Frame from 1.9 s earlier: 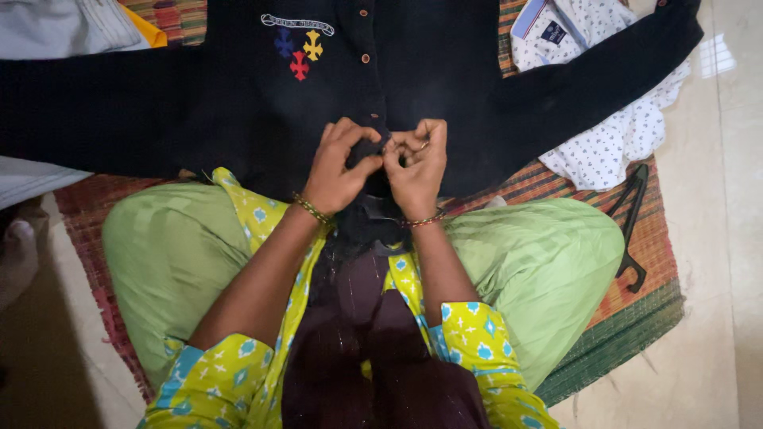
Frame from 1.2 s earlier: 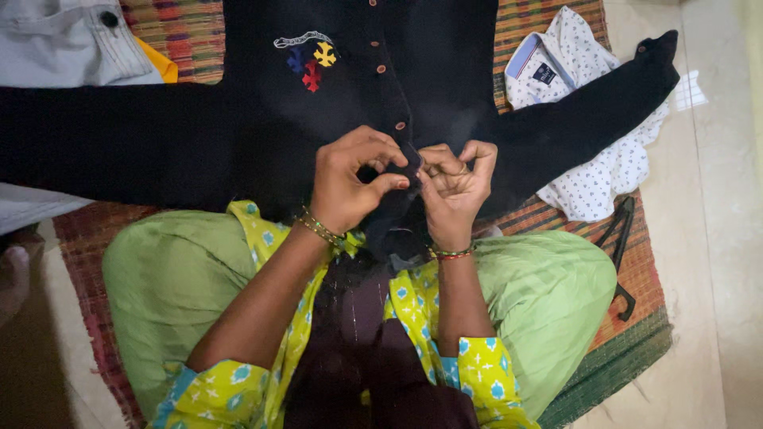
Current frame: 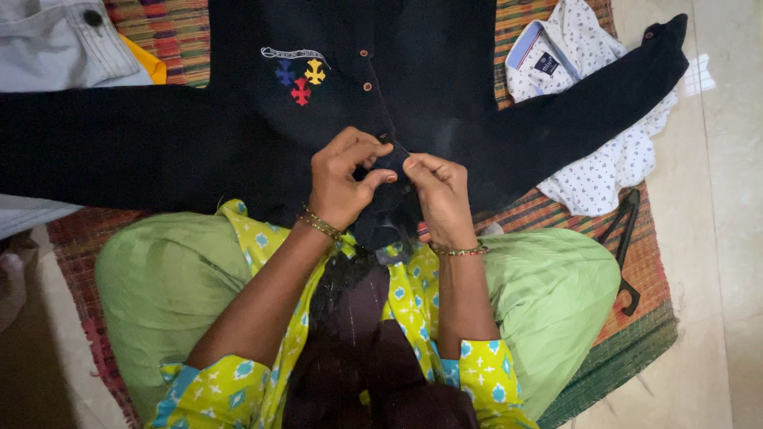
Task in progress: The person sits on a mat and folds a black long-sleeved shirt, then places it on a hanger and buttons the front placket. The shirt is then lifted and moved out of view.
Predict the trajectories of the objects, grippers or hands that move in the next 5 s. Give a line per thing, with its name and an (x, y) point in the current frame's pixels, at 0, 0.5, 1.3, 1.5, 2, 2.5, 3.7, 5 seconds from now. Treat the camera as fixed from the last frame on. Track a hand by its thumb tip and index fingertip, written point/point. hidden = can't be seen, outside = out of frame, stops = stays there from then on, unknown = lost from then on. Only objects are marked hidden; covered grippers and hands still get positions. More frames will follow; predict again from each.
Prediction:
left hand: (396, 177)/(389, 147) (387, 169)/(389, 151) (375, 160)/(374, 152) (378, 167)/(377, 160) (384, 170)/(377, 155) (377, 169)/(378, 155) (378, 171)/(370, 153) (368, 162)/(368, 153)
right hand: (406, 159)/(395, 161) (404, 169)/(397, 164) (393, 163)/(391, 163) (390, 166)/(387, 162) (390, 167)/(388, 162) (391, 166)/(390, 163) (393, 169)/(414, 166) (385, 169)/(392, 159)

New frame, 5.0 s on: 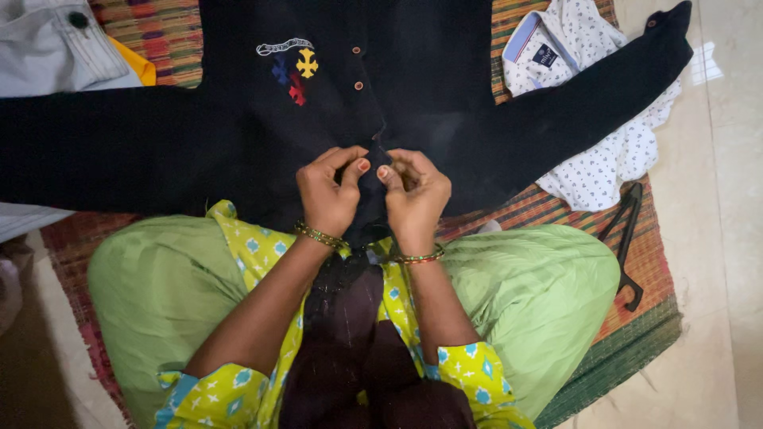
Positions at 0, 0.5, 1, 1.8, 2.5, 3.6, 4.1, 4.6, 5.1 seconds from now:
black long-sleeved shirt: (348, 94) (347, 97) (347, 97) (348, 98) (344, 99) (347, 95) (349, 98) (351, 100) (369, 99)
black wide-hook plastic hanger: (378, 248) (378, 248) (378, 248) (378, 248) (378, 248) (378, 248) (378, 248) (377, 237) (392, 255)
left hand: (362, 162)/(363, 153) (375, 165)/(366, 156) (364, 160)/(364, 159) (368, 162)/(368, 152) (381, 177)/(379, 161) (375, 169)/(378, 153) (380, 198)/(369, 131) (371, 201)/(364, 150) (345, 171)/(335, 174)
right hand: (381, 168)/(387, 158) (382, 170)/(374, 165) (384, 174)/(380, 167) (384, 169)/(382, 165) (407, 166)/(397, 165) (390, 163)/(406, 138) (396, 148)/(397, 133) (390, 257)/(372, 241) (405, 258)/(402, 241)

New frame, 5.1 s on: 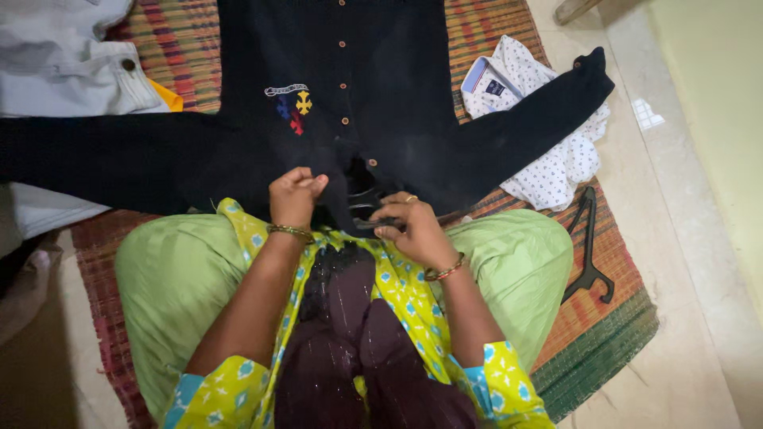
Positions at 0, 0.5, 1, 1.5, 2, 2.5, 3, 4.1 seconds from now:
black long-sleeved shirt: (340, 114) (339, 113) (338, 117) (333, 123) (341, 117) (348, 100) (341, 113) (337, 150)
black wide-hook plastic hanger: (364, 211) (364, 219) (364, 219) (364, 219) (377, 222) (402, 171) (384, 217) (374, 272)
left hand: (326, 178)/(318, 180) (323, 184)/(320, 180) (335, 199)/(333, 199) (344, 201)/(323, 191) (328, 170)/(313, 148) (339, 187)/(320, 184) (326, 233)/(306, 223) (345, 216)/(342, 208)
right hand: (379, 235)/(376, 220) (381, 206)/(385, 186) (379, 177)/(389, 187) (376, 211)/(364, 205) (389, 266)/(393, 251) (444, 177)/(441, 151) (449, 225)/(410, 181) (384, 238)/(382, 231)

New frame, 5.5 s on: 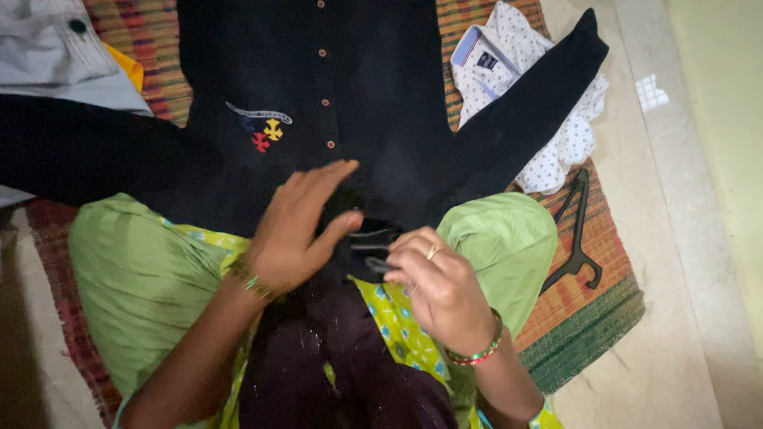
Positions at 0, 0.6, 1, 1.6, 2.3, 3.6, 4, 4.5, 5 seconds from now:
black long-sleeved shirt: (324, 131) (274, 146) (264, 162) (267, 129) (95, 152) outside outside stops
black wide-hook plastic hanger: (372, 248) (283, 211) (304, 272) (311, 245) (162, 309) hidden hidden hidden hidden
left hand: (358, 220)/(350, 162) (223, 209)/(228, 191) (209, 295)/(205, 272) (220, 286)/(202, 254) (15, 306)/outside outside (227, 195)/(150, 138) (415, 212)/(409, 152) (459, 195)/(469, 150)
right hand: (384, 273)/(396, 266) (484, 187)/(490, 156) (495, 141)/(456, 136) (418, 154)/(409, 157) (343, 78)/(306, 76) (107, 31)/(125, 60) (216, 96)/(206, 119) (405, 133)/(408, 122) (451, 125)/(461, 115)

